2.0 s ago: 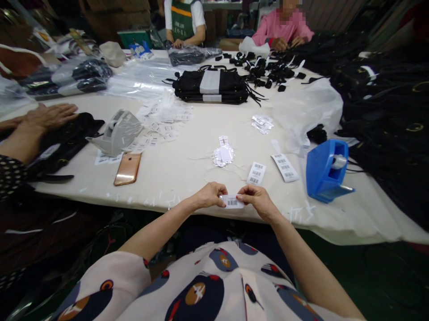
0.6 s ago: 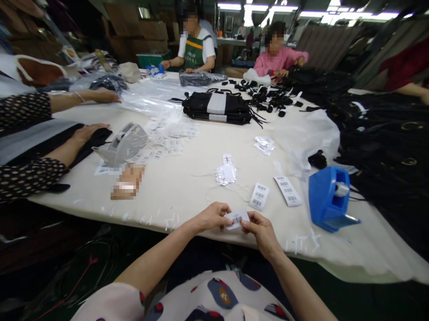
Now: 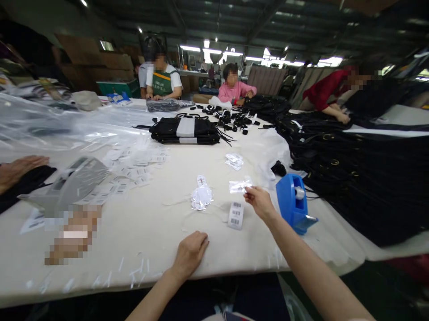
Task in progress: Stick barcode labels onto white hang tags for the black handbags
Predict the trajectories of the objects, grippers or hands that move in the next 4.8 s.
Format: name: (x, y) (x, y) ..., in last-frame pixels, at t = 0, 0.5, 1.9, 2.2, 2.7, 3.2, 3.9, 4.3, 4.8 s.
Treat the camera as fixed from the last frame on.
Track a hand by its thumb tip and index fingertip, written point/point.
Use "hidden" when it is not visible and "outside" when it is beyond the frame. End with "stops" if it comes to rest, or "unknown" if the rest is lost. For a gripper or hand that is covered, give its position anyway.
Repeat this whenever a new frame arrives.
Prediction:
white hang tag with string: (239, 186) (234, 162) stops
white hang tag with string: hidden (201, 196) (204, 191) (225, 227) (231, 238) (229, 241) (218, 245) stops
left hand: (206, 241)/(208, 242) (201, 214)/(202, 211) (201, 190)/(199, 190) (225, 216)/(221, 213) (233, 240)/(230, 246) (227, 240)/(227, 236) (208, 249)/(206, 251) (195, 252)/(194, 253) (204, 254)/(209, 251)
right hand: (245, 184)/(249, 188) (232, 212)/(229, 207) (243, 226)/(238, 219) (229, 223)/(229, 222) (233, 225)/(234, 227) (227, 238)/(225, 237) (227, 234)/(228, 242) stops

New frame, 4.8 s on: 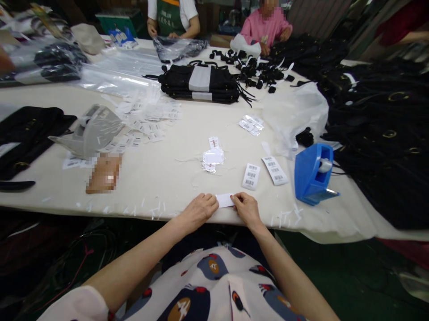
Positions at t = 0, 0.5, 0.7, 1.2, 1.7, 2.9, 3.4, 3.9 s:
short curled strip of barcode labels: (251, 176) (246, 179) (244, 185) (254, 203) (248, 201) (253, 175) stops
barcode sticker: hidden hidden hidden hidden hidden (252, 216) (244, 194) (234, 194)
left hand: (211, 206)/(216, 205) (228, 196)/(229, 189) (248, 193)/(244, 189) (256, 208)/(255, 206) (255, 208)/(250, 211) (262, 207)/(256, 209) (242, 187)/(240, 189) (234, 188)/(231, 189)
right hand: (234, 195)/(235, 200) (248, 184)/(256, 176) (248, 200)/(257, 187) (256, 207)/(252, 198) (259, 204)/(253, 206) (257, 217)/(259, 192) (255, 199)/(253, 198) (261, 214)/(263, 217)

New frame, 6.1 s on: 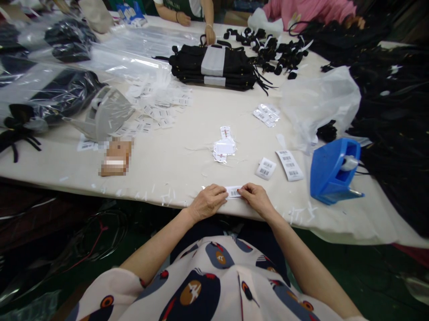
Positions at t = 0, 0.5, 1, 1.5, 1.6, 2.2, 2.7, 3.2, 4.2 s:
white hang tag with string: (231, 192) (232, 192) (232, 192) (230, 192) (230, 192) (224, 193) (212, 194) (212, 192) (250, 163)
barcode sticker: (234, 192) (234, 192) (235, 192) (234, 193) (234, 192) (229, 193) (217, 195) (217, 193) (257, 164)
left hand: (226, 201)/(229, 197) (224, 200)/(231, 196) (225, 201)/(230, 197) (224, 200)/(221, 181) (223, 200)/(220, 184) (227, 201)/(227, 188) (196, 196)/(196, 186) (188, 190)/(187, 191) (210, 174)/(214, 161)
right hand: (239, 190)/(241, 195) (240, 191)/(240, 194) (232, 206)/(235, 190) (241, 200)/(244, 188) (240, 198)/(243, 186) (231, 200)/(230, 188) (219, 204)/(218, 188) (222, 204)/(221, 191) (253, 164)/(252, 163)

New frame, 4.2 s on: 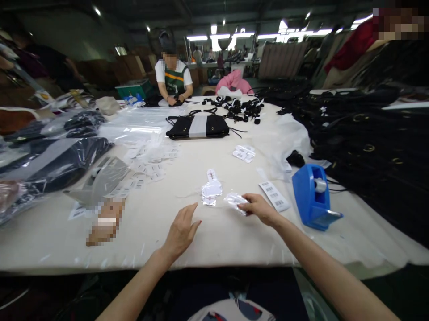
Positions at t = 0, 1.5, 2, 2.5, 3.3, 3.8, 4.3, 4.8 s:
white hang tag with string: (236, 202) (243, 155) stops
white hang tag with string: (212, 188) (223, 200) (239, 227) (241, 232) (231, 238) stops
short curled strip of barcode labels: (253, 203) (253, 203) (253, 203) (253, 203) (253, 203) (253, 203) (250, 205) (243, 229)
left hand: (198, 222)/(200, 208) (221, 202)/(216, 204) (237, 233)/(235, 239) (237, 238)/(236, 236) (215, 239)/(213, 247) (211, 239)/(207, 243) (217, 233)/(219, 223) (246, 247)/(245, 230)
right hand: (236, 204)/(236, 203) (241, 219)/(242, 210) (247, 219)/(246, 220) (241, 235)/(240, 233) (244, 234)/(245, 237) (243, 233)/(244, 235) (253, 208)/(259, 202) (250, 247)/(251, 228)

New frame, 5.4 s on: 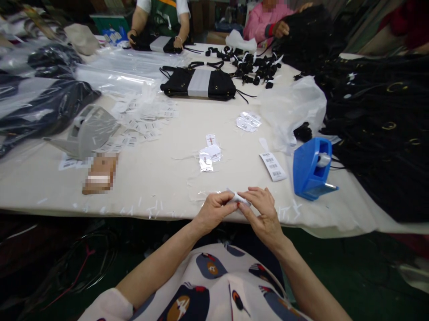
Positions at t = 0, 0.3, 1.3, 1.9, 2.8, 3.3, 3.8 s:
short curled strip of barcode labels: (239, 199) (241, 202) (245, 202) (254, 178) (252, 169) stops
barcode sticker: hidden hidden hidden (271, 202) (256, 218) (240, 194) (228, 197)
left hand: (239, 205)/(243, 206) (240, 207)/(242, 210) (243, 208)/(241, 214) (252, 187)/(252, 179) (258, 204)/(253, 207) (233, 190)/(234, 190) (211, 205)/(219, 200)
right hand: (242, 206)/(239, 196) (243, 207)/(240, 203) (252, 201)/(247, 206) (277, 207)/(284, 194) (266, 227)/(267, 200) (250, 200)/(248, 201) (235, 193)/(238, 198)

